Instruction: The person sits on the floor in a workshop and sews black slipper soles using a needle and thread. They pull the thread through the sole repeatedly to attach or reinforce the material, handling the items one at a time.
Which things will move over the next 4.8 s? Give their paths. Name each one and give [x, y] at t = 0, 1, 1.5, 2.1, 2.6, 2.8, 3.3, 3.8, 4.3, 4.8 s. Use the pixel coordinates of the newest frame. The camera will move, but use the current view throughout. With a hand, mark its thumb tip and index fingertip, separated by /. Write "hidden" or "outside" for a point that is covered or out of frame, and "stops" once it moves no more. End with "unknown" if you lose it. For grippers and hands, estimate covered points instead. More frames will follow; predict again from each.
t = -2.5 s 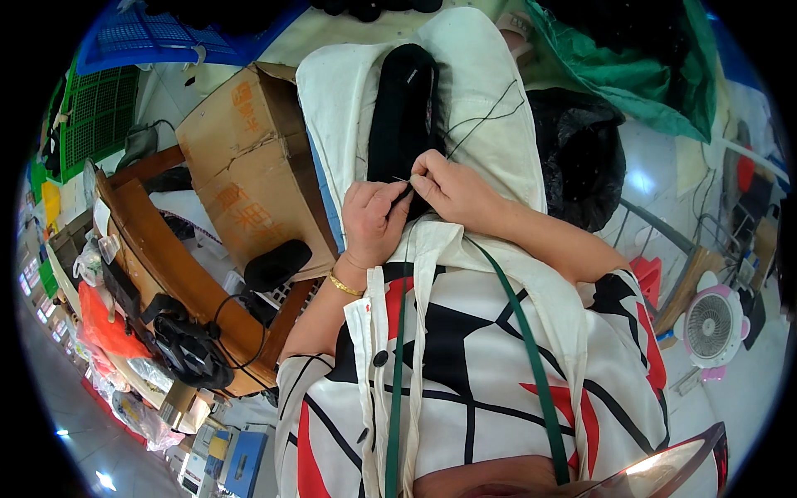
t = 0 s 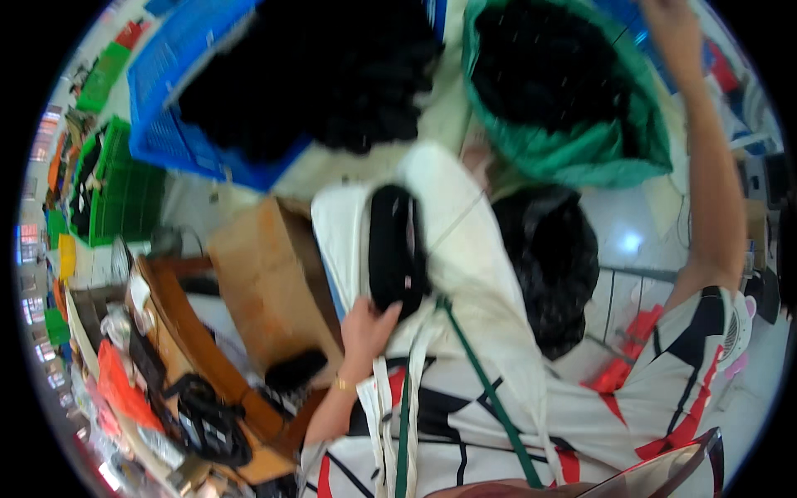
black cloth slipper: [396, 249] [355, 268] [359, 270] [356, 269] [358, 272] [358, 271] [355, 264] [359, 268] stops
needle with black thread: hidden [612, 112] [380, 214] [349, 225] [350, 228] [349, 228] [377, 244] [344, 231] [386, 238] [392, 241]
left hand: [398, 308]/[374, 314] [302, 225]/[297, 232] [335, 252]/[324, 253] [342, 255]/[335, 248] [346, 257]/[341, 255] [345, 255]/[338, 252] [330, 243]/[324, 238] [343, 250]/[335, 239] [344, 250]/[334, 243] [346, 232]/[328, 236]
right hand: outside [616, 110]/[617, 111] [384, 217]/[382, 204] [357, 248]/[350, 238] [358, 251]/[358, 239] [354, 248]/[360, 236] [382, 259]/[394, 251] [358, 230]/[361, 251] [389, 251]/[395, 252] [401, 240]/[396, 235]

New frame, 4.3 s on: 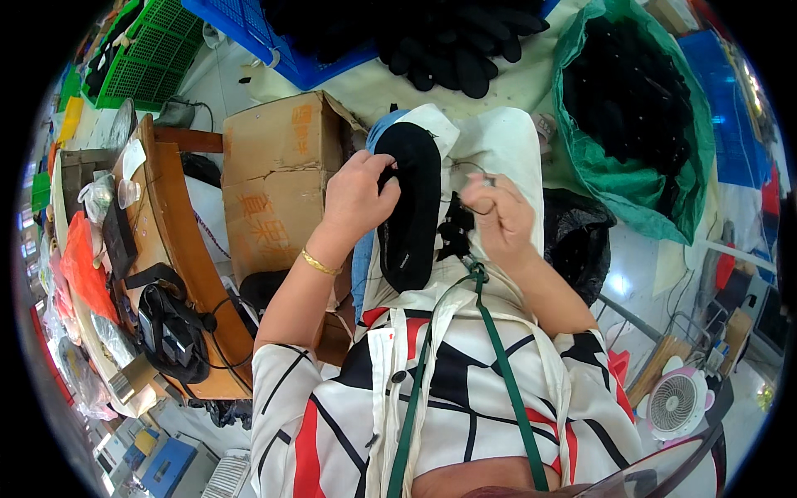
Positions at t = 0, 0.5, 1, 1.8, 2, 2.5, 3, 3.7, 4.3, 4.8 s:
needle with black thread: [464, 187] [461, 191] [402, 175] [400, 177] [399, 173] [400, 172] [405, 164] [411, 140] [602, 133] [447, 119]
left hand: [400, 178]/[390, 166] [411, 161]/[390, 156] [389, 163]/[387, 165] [390, 161]/[387, 171] [393, 161]/[388, 170] [394, 161]/[389, 170] [394, 161]/[392, 166] [385, 151]/[388, 169] [392, 152]/[386, 158] [396, 181]/[399, 160]
right hand: [464, 202]/[466, 205] [472, 195]/[467, 187] [414, 188]/[413, 190] [413, 196]/[416, 189] [411, 192]/[414, 186] [411, 188]/[414, 182] [410, 167]/[416, 161] [414, 137]/[414, 146] [612, 131]/[617, 121] [450, 126]/[459, 129]

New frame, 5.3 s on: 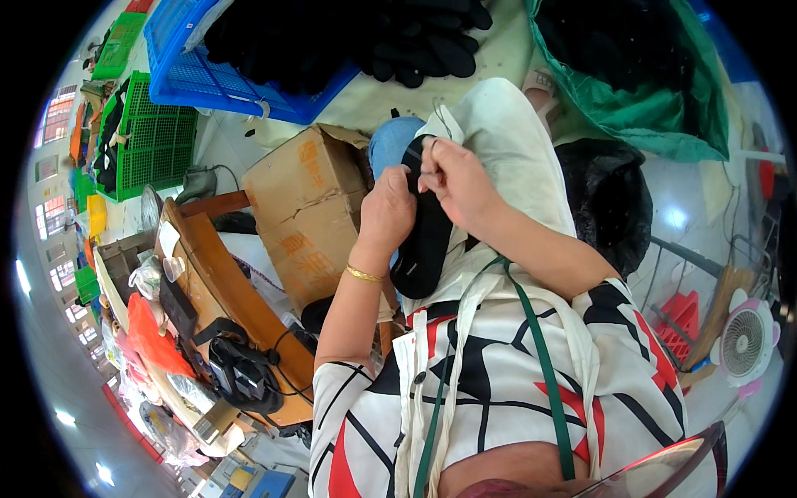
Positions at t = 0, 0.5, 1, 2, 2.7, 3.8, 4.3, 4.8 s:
black cloth slipper: [425, 222] [430, 221] [428, 215] [450, 260] [453, 245] [452, 247] [452, 242] [451, 239]
needle with black thread: [418, 154] [447, 147] [453, 138] [475, 198] [616, 183] [559, 142] [668, 168] [685, 169]
left hand: [409, 190]/[405, 171] [415, 188]/[431, 177] [412, 182]/[424, 164] [449, 206]/[457, 187] [451, 212]/[446, 217] [441, 208]/[440, 212] [451, 203]/[431, 211] [453, 196]/[437, 195]
right hand: [430, 146]/[430, 165] [460, 130]/[454, 143] [464, 126]/[457, 140] [483, 202]/[490, 200] [618, 190]/[618, 184] [574, 121]/[577, 125] [684, 167]/[683, 166] [706, 175]/[704, 175]

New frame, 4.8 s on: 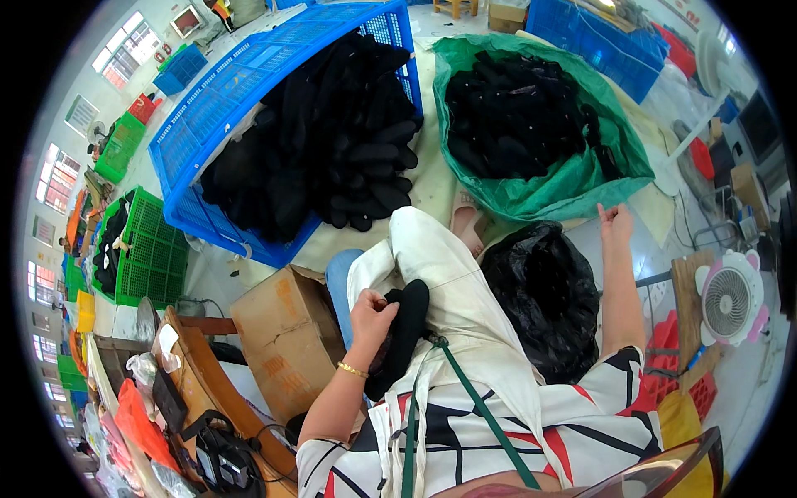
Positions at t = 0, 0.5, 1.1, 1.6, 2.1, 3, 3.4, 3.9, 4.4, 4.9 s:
needle with black thread: [600, 212] [548, 227] [400, 314] [392, 294] [439, 252] [608, 144] [664, 112] [433, 262] [425, 264] [425, 264]
small metal scissors: [433, 337] [433, 337] [433, 337] [433, 337] [433, 337] [433, 337] [433, 337] [433, 337] [433, 337] [413, 312]
left hand: [394, 305]/[381, 305] [387, 300]/[379, 293] [403, 305]/[403, 313] [388, 308]/[390, 312] [396, 309]/[396, 312] [394, 300]/[390, 304] [397, 300]/[392, 302] [386, 296]/[384, 297] stops
right hand: [620, 204]/[618, 205] [556, 213]/[556, 205] [412, 323]/[415, 317] [404, 299]/[406, 298] [446, 235]/[446, 233] [632, 126]/[626, 125] [684, 96]/[680, 95] [446, 258]/[443, 255] [416, 312]/[433, 300] [420, 317]/[424, 306]

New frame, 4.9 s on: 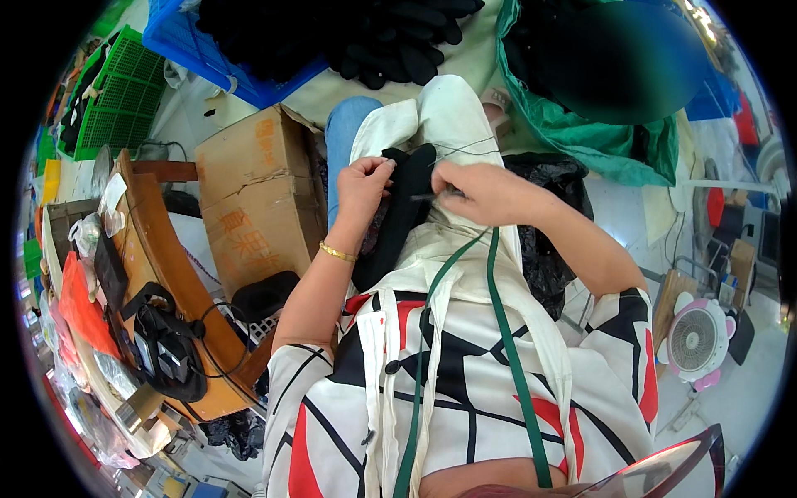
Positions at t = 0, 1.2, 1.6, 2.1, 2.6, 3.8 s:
black cloth slipper: [396, 217] [392, 224] [404, 221] [415, 186] [416, 198] hidden
needle with black thread: [461, 148] [461, 148] [461, 148] [480, 153] [486, 163] [509, 150]
small metal scissors: [436, 195] [404, 201] [439, 225] stops
left hand: [392, 162]/[391, 165] [390, 162]/[392, 167] [414, 196]/[403, 203] [418, 206]/[409, 201] [418, 204]/[404, 215] [342, 152]/[331, 152]
right hand: [443, 204]/[449, 193] [417, 205]/[423, 186] [458, 185]/[459, 177] [485, 154]/[474, 155] [457, 185]/[454, 191] [511, 149]/[505, 151]

